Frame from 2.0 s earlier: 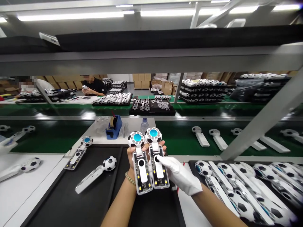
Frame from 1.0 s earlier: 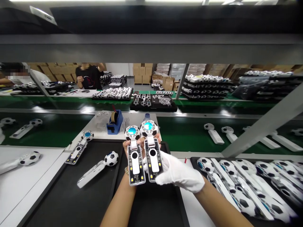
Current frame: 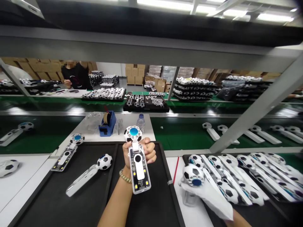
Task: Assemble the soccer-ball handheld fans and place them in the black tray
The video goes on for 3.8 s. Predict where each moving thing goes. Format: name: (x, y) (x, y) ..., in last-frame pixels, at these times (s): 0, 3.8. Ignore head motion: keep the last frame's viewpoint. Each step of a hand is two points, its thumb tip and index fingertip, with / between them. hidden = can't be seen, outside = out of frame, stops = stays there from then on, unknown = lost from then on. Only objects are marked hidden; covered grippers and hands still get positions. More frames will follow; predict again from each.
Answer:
soccer-ball handheld fan: (138, 160) (169, 133)
soccer-ball handheld fan: (192, 184) (216, 130)
soccer-ball handheld fan: (90, 174) (97, 168)
left hand: (132, 140)/(146, 144) (95, 177)/(92, 164)
right hand: (191, 181)/(189, 181) (162, 137)/(163, 132)

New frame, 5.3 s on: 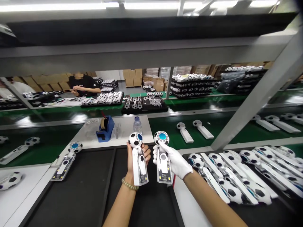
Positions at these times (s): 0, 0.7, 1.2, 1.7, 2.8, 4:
soccer-ball handheld fan: (163, 158) (142, 158) (150, 147) (199, 138) stops
soccer-ball handheld fan: (138, 159) (141, 158) (140, 153) (139, 153) (149, 174) (168, 133)
soccer-ball handheld fan: hidden hidden (54, 201) (54, 201) (54, 201) (86, 207)
soccer-ball handheld fan: hidden hidden (60, 205) (60, 205) (60, 205) (70, 203)
left hand: (131, 142)/(142, 149) (138, 142)/(146, 146) (149, 154)/(148, 149) (149, 158)/(150, 148) (160, 186)/(154, 168) (90, 215)/(79, 201)
right hand: (159, 142)/(156, 148) (150, 151)/(148, 148) (157, 138)/(155, 143) (152, 141)/(149, 137) (152, 189)/(140, 162) (163, 145)/(164, 138)

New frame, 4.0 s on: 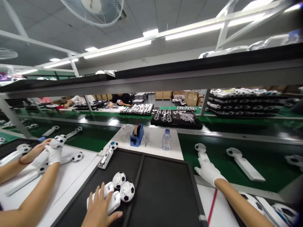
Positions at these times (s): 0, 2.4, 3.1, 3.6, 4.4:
soccer-ball handheld fan: (203, 154) (246, 162) stops
soccer-ball handheld fan: (118, 198) hidden (218, 159) stops
soccer-ball handheld fan: (109, 188) (155, 154) (196, 156) (301, 161) (301, 161)
soccer-ball handheld fan: hidden (123, 173) (123, 173) (130, 170) (194, 167)
soccer-ball handheld fan: hidden (120, 163) (120, 163) (126, 161) (176, 160)
left hand: (120, 207)/(113, 190) (177, 171)/(174, 161) (156, 163)/(154, 156) (131, 177)/(128, 174) (171, 153)/(177, 157)

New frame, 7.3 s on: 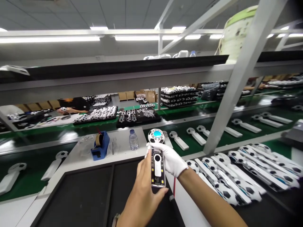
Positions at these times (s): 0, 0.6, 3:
soccer-ball handheld fan: (158, 158) (158, 155) (167, 157)
left hand: (163, 185)/(150, 150) (161, 167)/(163, 162) (160, 165)/(168, 180)
right hand: (151, 143)/(149, 145) (154, 137)/(148, 143) (162, 145)/(160, 148)

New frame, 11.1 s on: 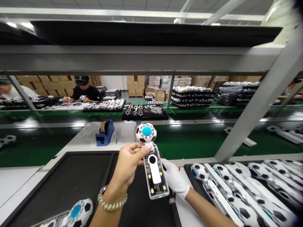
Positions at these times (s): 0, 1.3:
left hand: (151, 146)/(150, 147) (162, 153)/(157, 148)
right hand: (159, 164)/(154, 159) (167, 168)/(152, 164)

